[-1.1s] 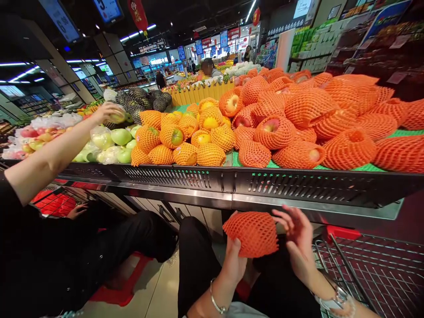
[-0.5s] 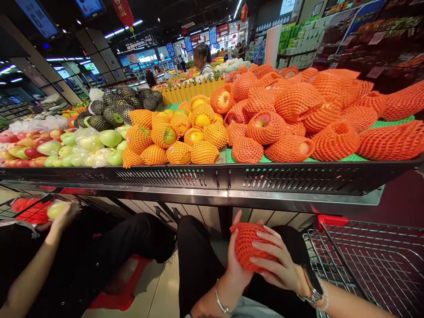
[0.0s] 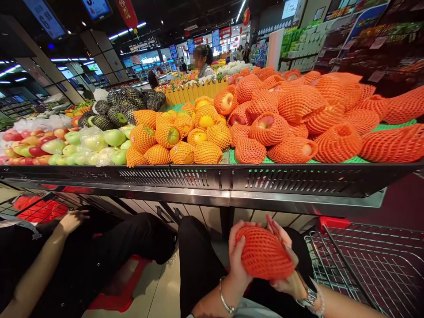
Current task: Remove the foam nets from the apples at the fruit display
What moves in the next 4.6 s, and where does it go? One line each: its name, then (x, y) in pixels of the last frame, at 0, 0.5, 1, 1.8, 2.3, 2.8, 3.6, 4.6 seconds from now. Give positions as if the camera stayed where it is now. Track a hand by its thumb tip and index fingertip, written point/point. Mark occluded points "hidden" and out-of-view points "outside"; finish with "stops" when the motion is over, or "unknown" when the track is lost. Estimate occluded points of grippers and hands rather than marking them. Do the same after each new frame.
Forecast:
apple in orange foam net: (264, 254) (260, 229) (248, 237) (255, 244) (254, 244) (254, 242) (333, 190) (361, 115)
left hand: (242, 237)/(239, 224) (247, 228)/(236, 208) (232, 222)/(242, 220) (234, 228)/(240, 218) (241, 232)/(246, 226) (240, 230)/(245, 224) (226, 209)/(241, 199) (230, 212)/(236, 206)
right hand: (273, 283)/(277, 244) (274, 221)/(264, 215) (248, 269)/(244, 241) (250, 265)/(255, 248) (252, 265)/(256, 247) (255, 264)/(257, 244) (307, 202)/(352, 173) (338, 105)/(343, 95)

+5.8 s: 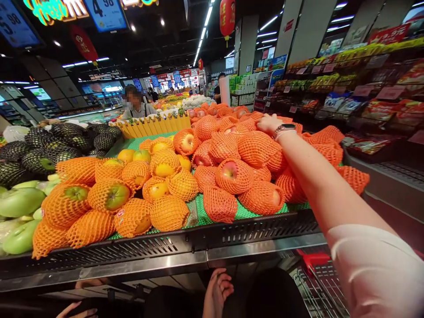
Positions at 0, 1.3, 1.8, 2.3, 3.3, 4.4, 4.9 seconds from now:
red apple in loose orange foam net: (282, 126) (278, 127) (283, 78) (297, 296) outside outside (239, 291)

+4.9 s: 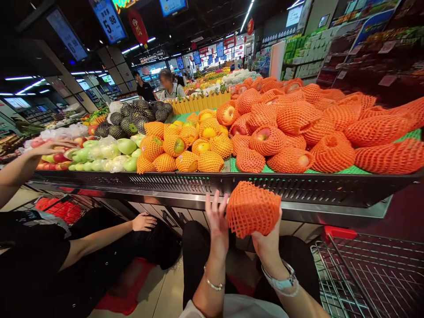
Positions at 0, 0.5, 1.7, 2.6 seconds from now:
red apple in loose orange foam net: (254, 210) (231, 214) (249, 218) (242, 218)
left hand: (213, 233)/(209, 195) (212, 212)/(228, 203) (227, 205)/(240, 203) (226, 206)/(235, 201)
right hand: (247, 227)/(269, 200) (283, 240)/(270, 195) (257, 227)/(253, 199) (252, 228)/(256, 198)

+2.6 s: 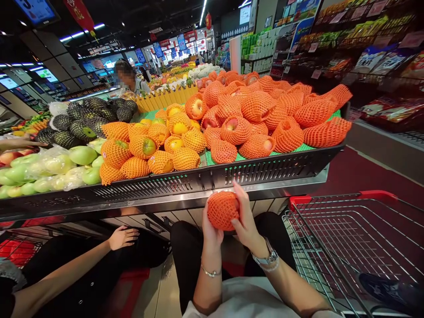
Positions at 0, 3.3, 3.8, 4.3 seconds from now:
red apple in loose orange foam net: (223, 210) (268, 92) stops
left hand: (208, 201)/(215, 195) (194, 228)/(193, 219) unknown
right hand: (233, 217)/(233, 188) (234, 187)/(224, 171) (224, 234)/(214, 211) (228, 261)/(221, 256)

